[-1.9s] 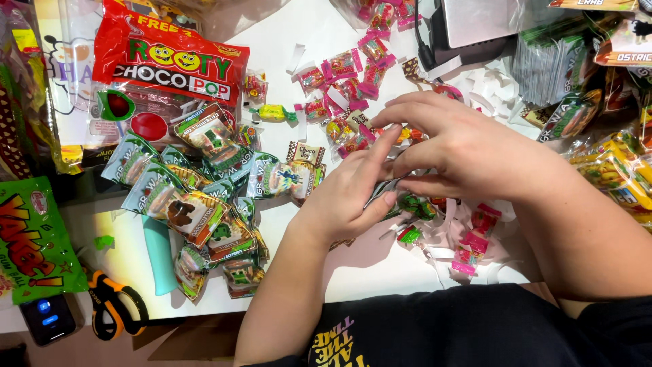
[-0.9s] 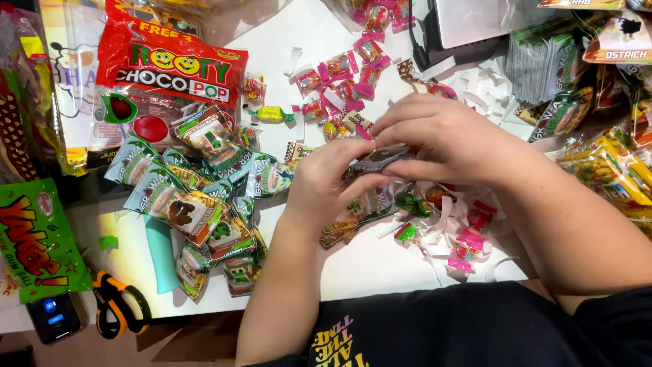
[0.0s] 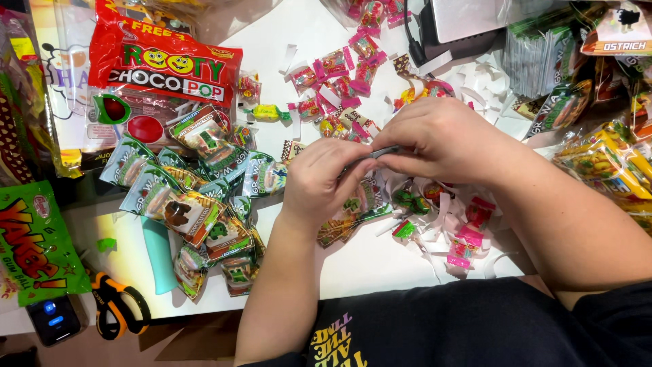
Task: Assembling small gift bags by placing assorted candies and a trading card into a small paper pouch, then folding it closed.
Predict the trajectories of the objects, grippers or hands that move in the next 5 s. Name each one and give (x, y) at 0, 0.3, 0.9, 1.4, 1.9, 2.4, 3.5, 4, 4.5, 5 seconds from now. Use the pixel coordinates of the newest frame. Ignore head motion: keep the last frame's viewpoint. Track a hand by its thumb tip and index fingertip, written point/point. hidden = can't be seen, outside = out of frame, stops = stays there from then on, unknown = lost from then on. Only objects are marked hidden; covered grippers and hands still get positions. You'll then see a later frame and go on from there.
green printed paper pouch with cow label: (379, 155) (373, 162) (380, 156) (386, 176) (381, 158) (380, 164) (388, 171) (390, 124) (371, 147) outside
green printed paper pouch: (354, 207) (354, 207) (354, 207) (354, 207) (354, 207) (354, 207) (354, 207) (354, 207) (354, 207) (357, 193)
left hand: (374, 161)/(370, 152) (367, 158)/(364, 154) (364, 159)/(356, 155) (370, 160)/(370, 157) (336, 143)/(360, 153) (357, 149)/(363, 140) (363, 157)/(363, 178) (351, 144)/(354, 158) (330, 134)/(327, 162) (375, 230)/(358, 178)
right hand: (374, 166)/(372, 151) (384, 151)/(385, 144) (391, 152)/(379, 139) (376, 147)/(373, 157) (387, 161)/(393, 157) (389, 172)/(387, 132) (398, 183)/(400, 148) (436, 136)/(419, 122) (412, 172)/(396, 169) (508, 10)/outside

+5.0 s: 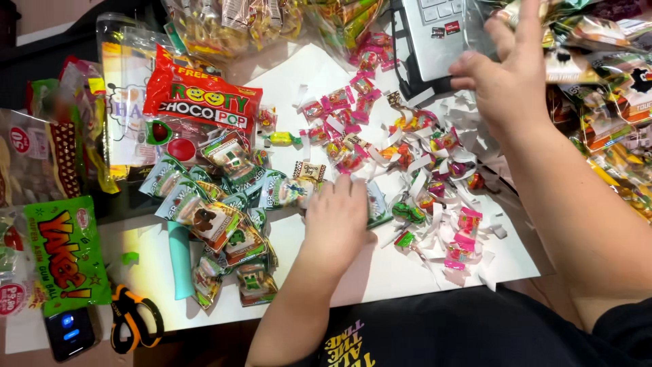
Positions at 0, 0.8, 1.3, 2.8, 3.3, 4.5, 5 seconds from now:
green printed paper pouch with cow label: (522, 16) (501, 28) stops
green printed paper pouch: (359, 206) (367, 187) (375, 182) (374, 154) (361, 153) (317, 152) (291, 155)
pink-wrapped candy: hidden hidden hidden hidden (354, 94) (348, 93) (294, 155)
left hand: (375, 241)/(359, 193) (372, 218)/(360, 164) (386, 208)/(369, 150) (365, 163)/(350, 130) (365, 166)/(349, 137) (343, 148)/(298, 132) (324, 143)/(277, 141)
right hand: (470, 56)/outside (394, 171)/(381, 161) (394, 181)/(384, 175) (377, 186)/(408, 193) (373, 155)/(379, 156) (341, 98)/(350, 89) (310, 136)/(310, 112)

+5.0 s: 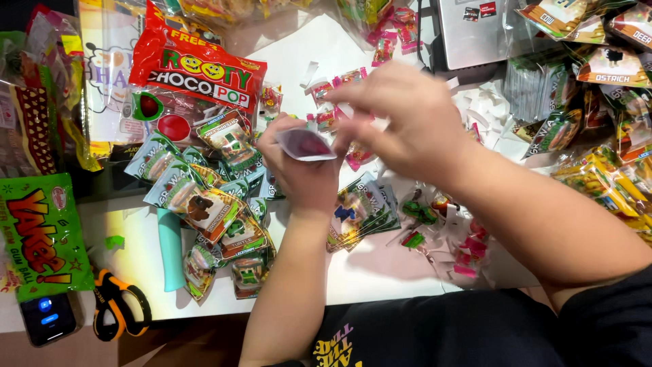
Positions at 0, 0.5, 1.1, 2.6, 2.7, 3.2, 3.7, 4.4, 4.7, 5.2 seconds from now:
green printed paper pouch: (305, 146) (278, 148) (322, 142) (290, 155) (300, 148) (352, 175) (349, 174) (363, 174) (373, 171) (350, 179)
yellow candy with green wrapper ends: (286, 120) (286, 120) hidden (325, 80) (361, 83) (362, 125) (364, 186) hidden hidden hidden
small clear-wrapped red and yellow candy: (271, 98) (271, 98) (271, 98) (271, 98) (271, 98) (271, 98) (271, 98) (271, 98) (271, 98) (304, 112)
brown and cream checkered candy: hidden hidden (343, 137) (283, 157) (289, 148) hidden hidden hidden hidden hidden
pink-wrapped candy: (309, 147) (280, 146) hidden hidden hidden hidden hidden hidden hidden hidden
left hand: (344, 134)/(289, 128) (319, 124)/(237, 130) (343, 139)/(293, 123) (322, 139)/(258, 132) (330, 134)/(268, 122) (383, 174)/(349, 127) (368, 184)/(342, 136) (385, 178)/(357, 135) (391, 186)/(371, 144) (385, 168)/(335, 154)
right hand: (334, 128)/(334, 99) (367, 135)/(358, 117) (365, 141)/(370, 139) (344, 92)/(331, 83) (377, 84)/(366, 81) (360, 146)/(370, 158) (409, 217)/(373, 184) (387, 215)/(386, 184) (385, 198)/(384, 170) (271, 91)/(264, 69)

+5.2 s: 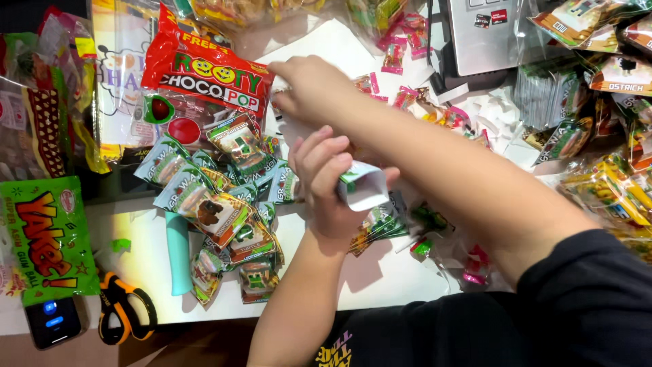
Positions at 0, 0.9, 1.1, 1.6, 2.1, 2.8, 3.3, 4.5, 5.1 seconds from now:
green printed paper pouch: (361, 187) (380, 167) (382, 168) (387, 174) (395, 171) (412, 200) (417, 183) (409, 190) (401, 176)
small clear-wrapped red and yellow candy: (317, 119) (395, 156) (396, 159) hidden hidden hidden hidden hidden hidden
red wrapped lollipop: hidden hidden hidden hidden hidden hidden (455, 191) (420, 190) (408, 174)
left hand: (395, 175)/(346, 161) (406, 165)/(371, 141) (407, 168)/(376, 146) (412, 176)/(384, 154) (410, 189)/(383, 144) (431, 196)/(419, 178) (416, 185)/(413, 152) (417, 190)/(405, 170) (414, 192)/(407, 150)
right hand: (279, 96)/(272, 74) (396, 166)/(402, 154) (392, 173)/(403, 157) (419, 196)/(389, 177) (420, 190)/(399, 175) (413, 182)/(434, 194) (460, 179)/(456, 181) (434, 214)/(412, 194) (432, 197)/(408, 177)

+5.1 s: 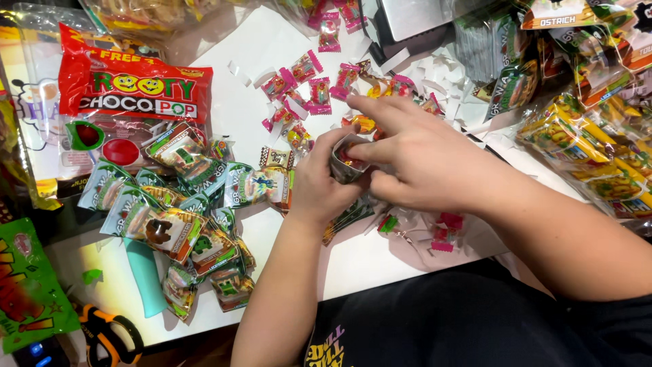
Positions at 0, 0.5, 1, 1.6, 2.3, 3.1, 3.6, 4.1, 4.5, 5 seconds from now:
green printed paper pouch: (348, 160) (337, 153) (332, 156) (337, 153) (348, 148) (342, 162) (363, 187) (364, 189) (367, 178) (343, 153)
red wrapped lollipop: (351, 157) (338, 146) (335, 150) (340, 149) (341, 153) (343, 157) hidden hidden hidden hidden
left hand: (368, 174)/(351, 132) (360, 155)/(334, 129) (357, 153)/(333, 127) (362, 155)/(334, 130) (360, 151)/(341, 126) (366, 169)/(344, 132) (371, 211)/(388, 184) (371, 207)/(382, 190) (341, 198)/(380, 152) (323, 171)/(353, 147)
right hand: (378, 176)/(353, 161) (382, 152)/(339, 131) (380, 153)/(331, 135) (383, 140)/(342, 131) (353, 132)/(346, 133) (426, 151)/(427, 145) (381, 207)/(356, 199) (381, 203)/(369, 198) (390, 179)/(371, 176) (351, 163)/(343, 151)

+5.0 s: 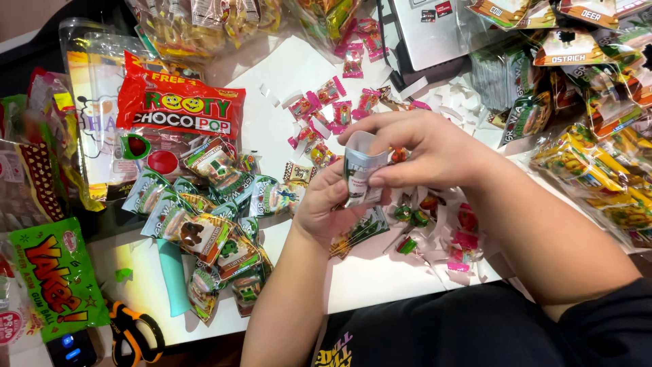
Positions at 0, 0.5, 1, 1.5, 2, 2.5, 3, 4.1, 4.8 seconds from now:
green printed paper pouch: (364, 171) (365, 172) (375, 153) (367, 163) (363, 165) (369, 161) (366, 162) (379, 173) (352, 159)
left hand: (345, 187)/(372, 167) (349, 191)/(384, 150) (363, 177)/(349, 130) (363, 167)/(357, 148) (362, 165)/(358, 152) (364, 165)/(359, 160) (362, 164)/(359, 159) (352, 166)/(354, 166) (339, 150)/(333, 138)
right hand: (372, 181)/(364, 170) (375, 174)/(367, 109) (379, 164)/(381, 104) (369, 176)/(357, 137) (369, 169)/(356, 139) (370, 162)/(362, 153) (372, 157)/(367, 156) (404, 175)/(365, 147) (361, 161)/(354, 140)

